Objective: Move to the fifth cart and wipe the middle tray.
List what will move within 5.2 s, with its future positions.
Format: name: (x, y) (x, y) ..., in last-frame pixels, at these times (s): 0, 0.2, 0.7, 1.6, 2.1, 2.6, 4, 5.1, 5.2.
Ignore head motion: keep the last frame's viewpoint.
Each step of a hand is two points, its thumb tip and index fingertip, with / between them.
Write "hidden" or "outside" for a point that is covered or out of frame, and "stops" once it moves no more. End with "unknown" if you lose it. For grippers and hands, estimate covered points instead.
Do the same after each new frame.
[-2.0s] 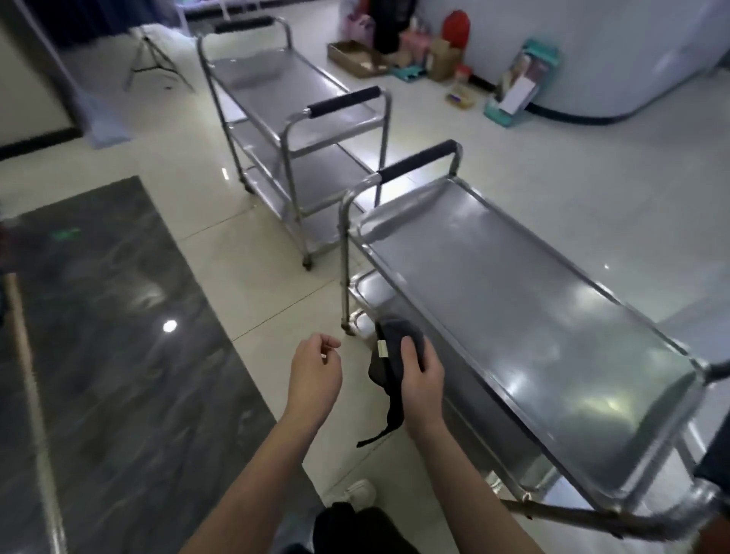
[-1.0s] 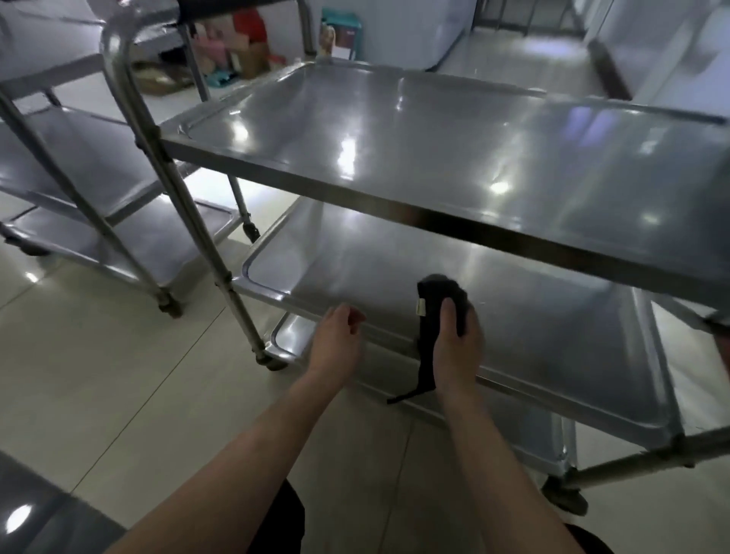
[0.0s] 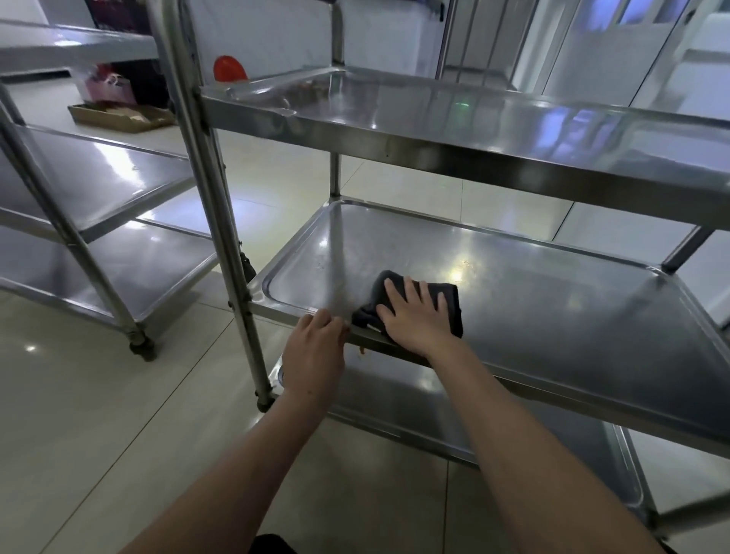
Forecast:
dark folded cleaning cloth: (413, 307) (421, 311) (399, 292) (349, 257) (330, 248) (320, 263) (329, 281) (431, 282) (458, 271)
left hand: (340, 336)/(341, 338) (324, 336)/(337, 325) (297, 349)/(312, 320) (274, 347)/(291, 314) (273, 351)/(290, 312) (274, 351)/(289, 311) (263, 349)/(284, 302) (371, 297)/(378, 267) (372, 301)/(378, 269)
right hand: (381, 303)/(389, 278) (383, 309)/(396, 281) (356, 290)/(378, 263) (318, 257)/(325, 239) (303, 250)/(306, 235) (291, 265)/(293, 247) (287, 291)/(302, 264) (401, 282)/(401, 265) (431, 268)/(431, 258)

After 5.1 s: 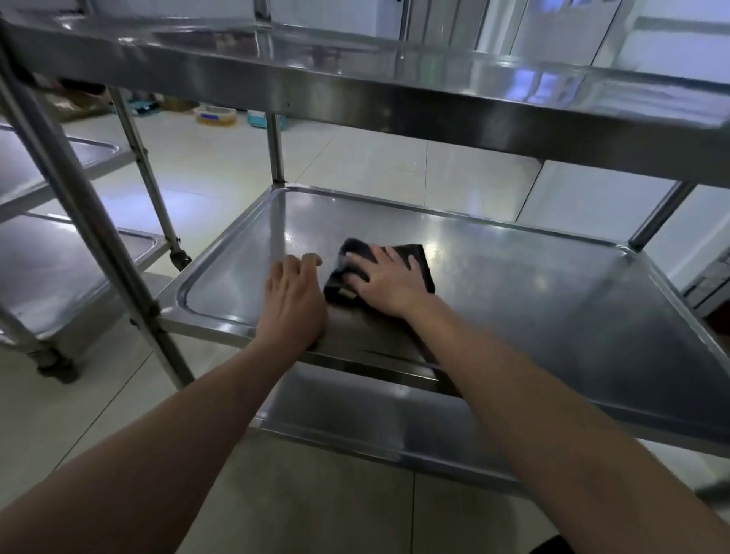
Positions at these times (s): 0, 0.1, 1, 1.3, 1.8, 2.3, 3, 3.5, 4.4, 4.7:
dark folded cleaning cloth: (381, 272) (412, 258) (440, 267) (392, 310) (464, 333) (424, 325) (530, 350) (571, 310) (568, 333) (516, 337)
left hand: (308, 294)/(315, 258) (310, 298)/(315, 260) (302, 287)/(313, 263) (309, 286)/(319, 267) (315, 285)/(327, 274) (321, 285)/(332, 273) (435, 301)/(430, 292) (434, 299)/(428, 292) (441, 302)/(437, 296) (441, 300)/(437, 294)
right hand: (346, 273)/(348, 255) (382, 256)/(383, 245) (406, 264)/(415, 249) (343, 319)/(360, 283) (414, 343)/(429, 301) (380, 338)/(389, 296) (489, 362)/(483, 322) (530, 311)/(532, 285) (522, 337)/(523, 302) (469, 353)/(471, 307)

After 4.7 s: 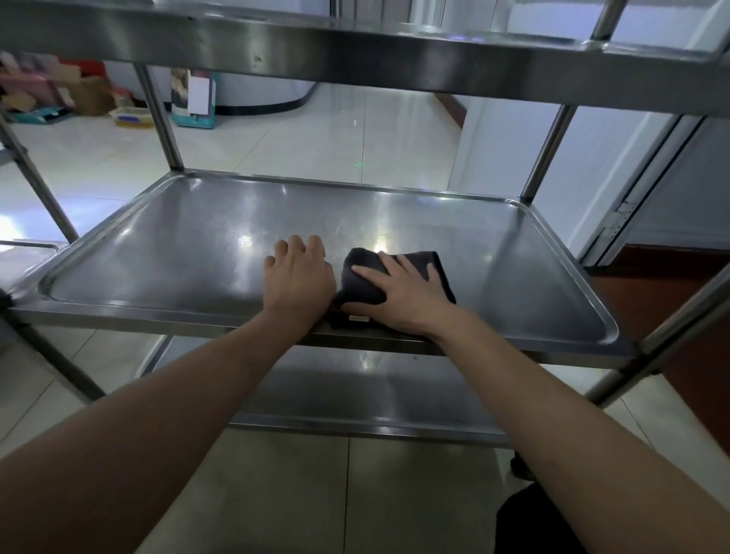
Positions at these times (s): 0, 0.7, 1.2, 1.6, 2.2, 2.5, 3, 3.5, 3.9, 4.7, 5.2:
dark folded cleaning cloth: (392, 286) (516, 310) (491, 252) (505, 301) (520, 252) (528, 277) (527, 258) (522, 309) (519, 278) (511, 337) (488, 345)
left hand: (318, 259)/(316, 255) (424, 275)/(422, 264) (425, 280)/(422, 267) (424, 281)/(419, 269) (422, 280)/(418, 270) (424, 284)/(420, 270) (423, 280)/(420, 269) (417, 274)/(414, 266) (416, 275)/(414, 265) (391, 281)/(402, 273) (302, 313)/(313, 313)
right hand: (344, 304)/(355, 265) (479, 321)/(475, 286) (455, 252)/(463, 232) (470, 315)/(463, 281) (492, 250)/(489, 238) (495, 273)/(491, 252) (498, 257)/(493, 243) (482, 314)/(485, 283) (487, 275)/(485, 257) (478, 330)/(468, 314) (452, 338)/(450, 318)

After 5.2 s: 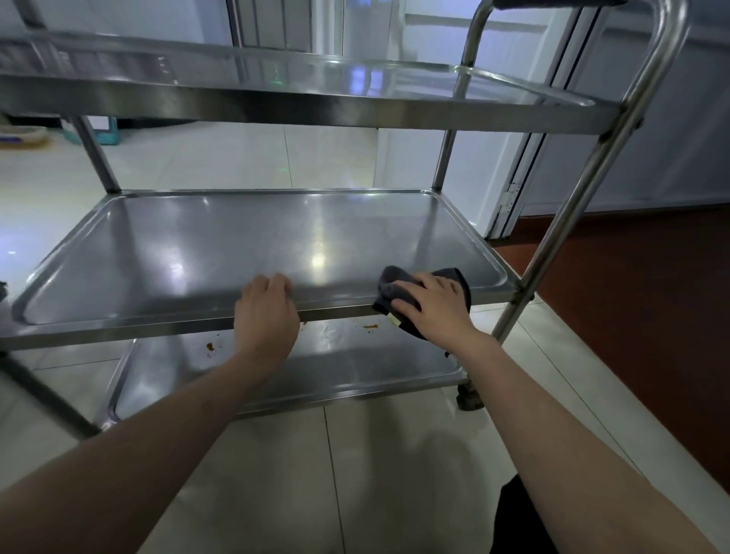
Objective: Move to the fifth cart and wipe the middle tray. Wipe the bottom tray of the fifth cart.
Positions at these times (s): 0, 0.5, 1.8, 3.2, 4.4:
dark folded cleaning cloth: (422, 298) (241, 317) (130, 392) (245, 387) (211, 351)
left hand: (278, 296)/(287, 296) (106, 349)/(117, 337) (46, 456)/(53, 437) (176, 451)/(181, 424) (150, 458)/(158, 429)
right hand: (396, 297)/(393, 285) (200, 324)/(205, 303) (101, 389)/(95, 374) (228, 386)/(226, 371) (185, 360)/(186, 343)

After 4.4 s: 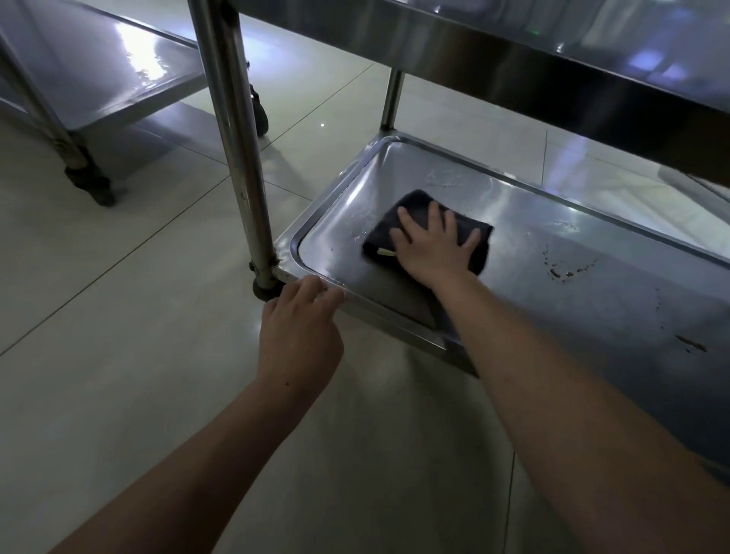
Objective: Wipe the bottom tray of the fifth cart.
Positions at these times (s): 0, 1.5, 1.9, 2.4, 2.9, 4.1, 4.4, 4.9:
dark folded cleaning cloth: (428, 236) (375, 205) (380, 252) (395, 260) (464, 302) (583, 288) (575, 356) (608, 303)
left hand: (314, 331)/(337, 300) (316, 339)/(340, 302) (307, 340)/(337, 290) (312, 342)/(340, 290) (318, 344)/(334, 298) (439, 284)/(450, 260) (439, 283)/(449, 263) (434, 291)/(449, 265)
right hand: (395, 229)/(401, 209) (339, 203)/(346, 185) (337, 269)/(343, 235) (340, 272)/(357, 239) (418, 308)/(421, 274) (549, 274)/(550, 255) (528, 348)/(527, 314) (572, 291)/(572, 271)

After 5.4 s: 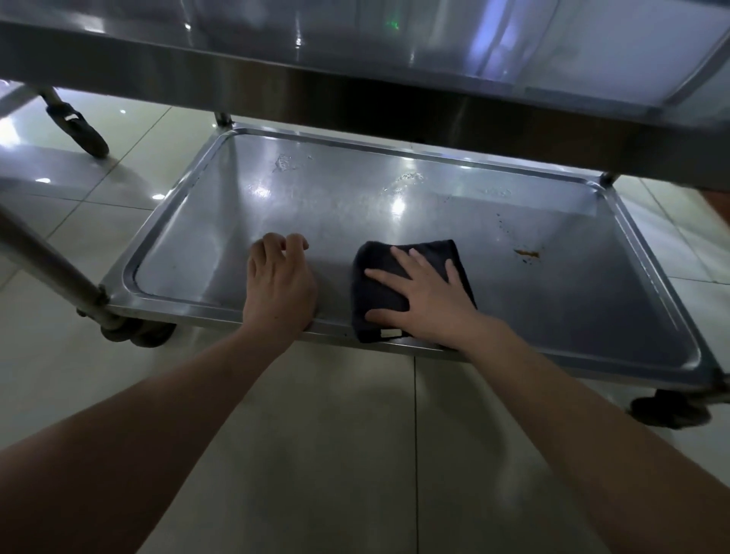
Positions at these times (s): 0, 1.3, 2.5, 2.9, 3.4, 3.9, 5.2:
dark folded cleaning cloth: (412, 290) (532, 318) (527, 307) (584, 263) (528, 251) (619, 300) (636, 319)
left hand: (291, 273)/(300, 247) (412, 278)/(421, 263) (443, 294)/(451, 270) (461, 280)/(458, 275) (464, 283)/(459, 277) (461, 282)/(457, 272) (454, 282)/(451, 266)
right hand: (366, 310)/(369, 268) (498, 326)/(493, 283) (491, 311)/(480, 281) (553, 256)/(550, 237) (495, 253)/(491, 230) (580, 299)/(577, 271) (612, 310)/(591, 290)

